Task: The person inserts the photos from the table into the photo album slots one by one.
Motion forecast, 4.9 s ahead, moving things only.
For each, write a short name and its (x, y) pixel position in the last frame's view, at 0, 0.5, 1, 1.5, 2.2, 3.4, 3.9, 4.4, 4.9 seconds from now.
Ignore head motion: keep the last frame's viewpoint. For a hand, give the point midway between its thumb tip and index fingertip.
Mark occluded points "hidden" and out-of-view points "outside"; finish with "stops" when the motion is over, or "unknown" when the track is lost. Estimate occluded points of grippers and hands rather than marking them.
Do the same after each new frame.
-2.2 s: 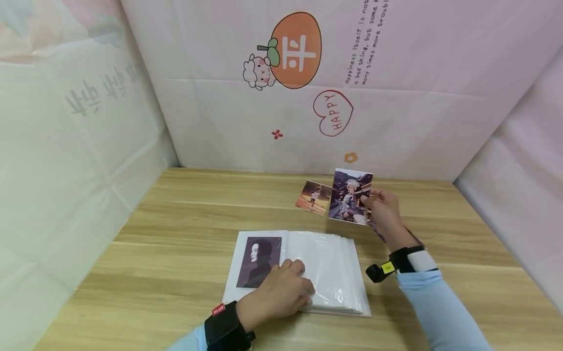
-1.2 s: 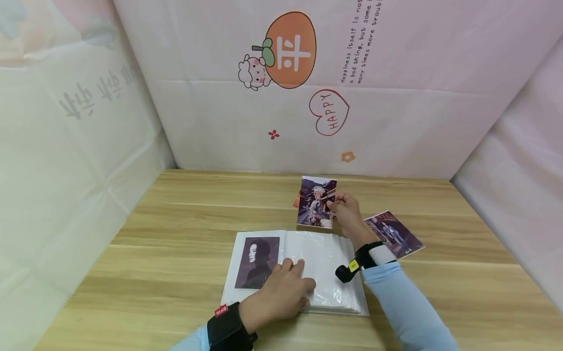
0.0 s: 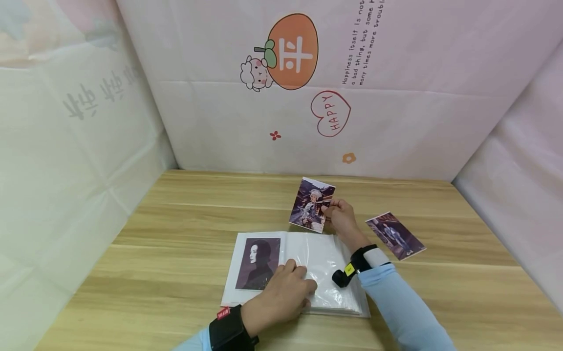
photo of person in silver headdress: (312, 205) (311, 208) (317, 212) (316, 212) (316, 215) (316, 224) (315, 228) (314, 235) (313, 241)
right hand: (330, 207) (330, 210) (336, 212) (335, 213) (336, 209) (332, 208) (331, 212) (329, 217) (328, 221)

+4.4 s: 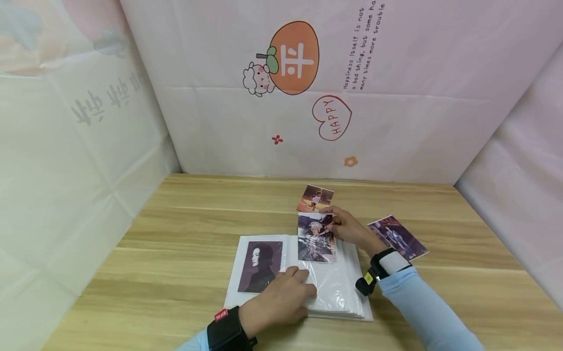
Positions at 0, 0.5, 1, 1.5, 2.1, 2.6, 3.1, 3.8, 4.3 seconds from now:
photo of person in silver headdress: (316, 238) (315, 243) (315, 247) (314, 253) (313, 258) (311, 265) stops
right hand: (331, 220) (330, 224) (328, 226) (326, 231) (325, 235) (321, 240) (320, 241) (325, 236) (339, 254)

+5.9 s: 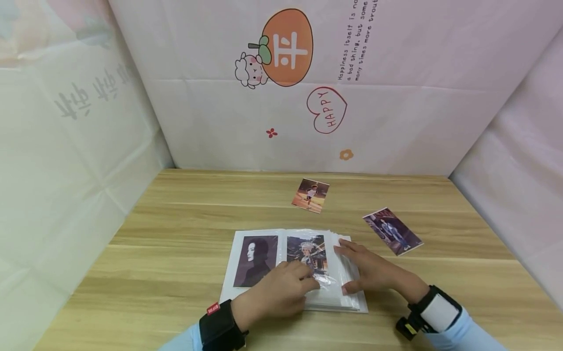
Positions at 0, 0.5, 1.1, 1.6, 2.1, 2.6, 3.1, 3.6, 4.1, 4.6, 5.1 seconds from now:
photo of person in silver headdress: (306, 259) (307, 258) (302, 246) (295, 242) hidden hidden hidden hidden hidden hidden hidden
left hand: (317, 290) (328, 290) (321, 272) (305, 270) (268, 265) (248, 272) (244, 282) (243, 284) stops

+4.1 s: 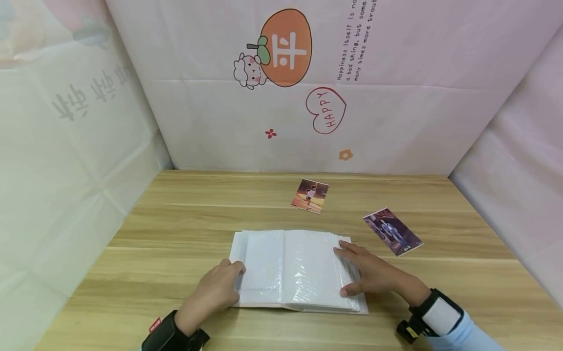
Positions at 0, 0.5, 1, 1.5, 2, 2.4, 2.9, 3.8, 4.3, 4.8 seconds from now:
photo of person in blue denim: (392, 232) (392, 232) (392, 232) (391, 231) (390, 233) (390, 231) (390, 227) (362, 205) (342, 197) (318, 197)
left hand: (245, 285) (246, 284) (247, 288) (248, 289) (251, 291) (253, 291) (253, 291) (253, 290) (253, 290) (256, 282)
right hand: (344, 270) (356, 243) (387, 226) (393, 227) (396, 227) (403, 217) (403, 212) (379, 195) (362, 192) (338, 192)

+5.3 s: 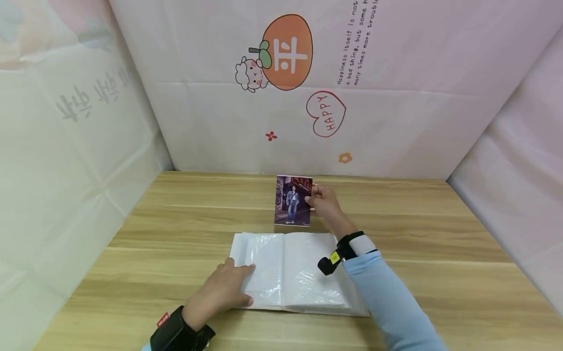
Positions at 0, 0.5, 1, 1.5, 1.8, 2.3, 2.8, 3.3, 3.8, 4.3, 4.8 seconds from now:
photo of person in blue denim: (293, 201) (280, 203) (273, 206) (270, 207) (270, 206) (268, 208) (267, 209) (269, 211) (269, 212) (268, 214) (268, 223)
right hand: (313, 196) (300, 198) (293, 201) (289, 202) (289, 202) (288, 205) (287, 207) (289, 206) (287, 199) (287, 201) (284, 208)

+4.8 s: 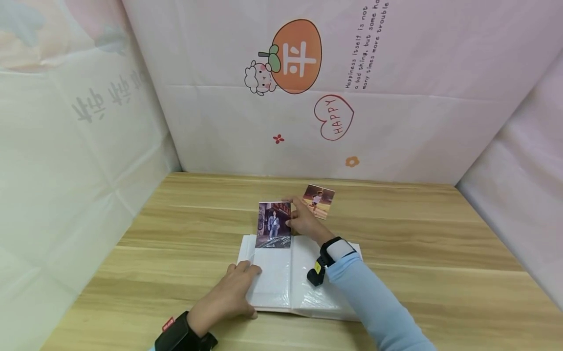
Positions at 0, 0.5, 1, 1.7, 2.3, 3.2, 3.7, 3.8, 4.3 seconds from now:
photo of person in blue denim: (274, 225) (271, 236) (270, 244) (268, 261) (267, 266) stops
right hand: (291, 211) (288, 219) (287, 225) (284, 234) (284, 239) (288, 231) (312, 212) (318, 211) (324, 221)

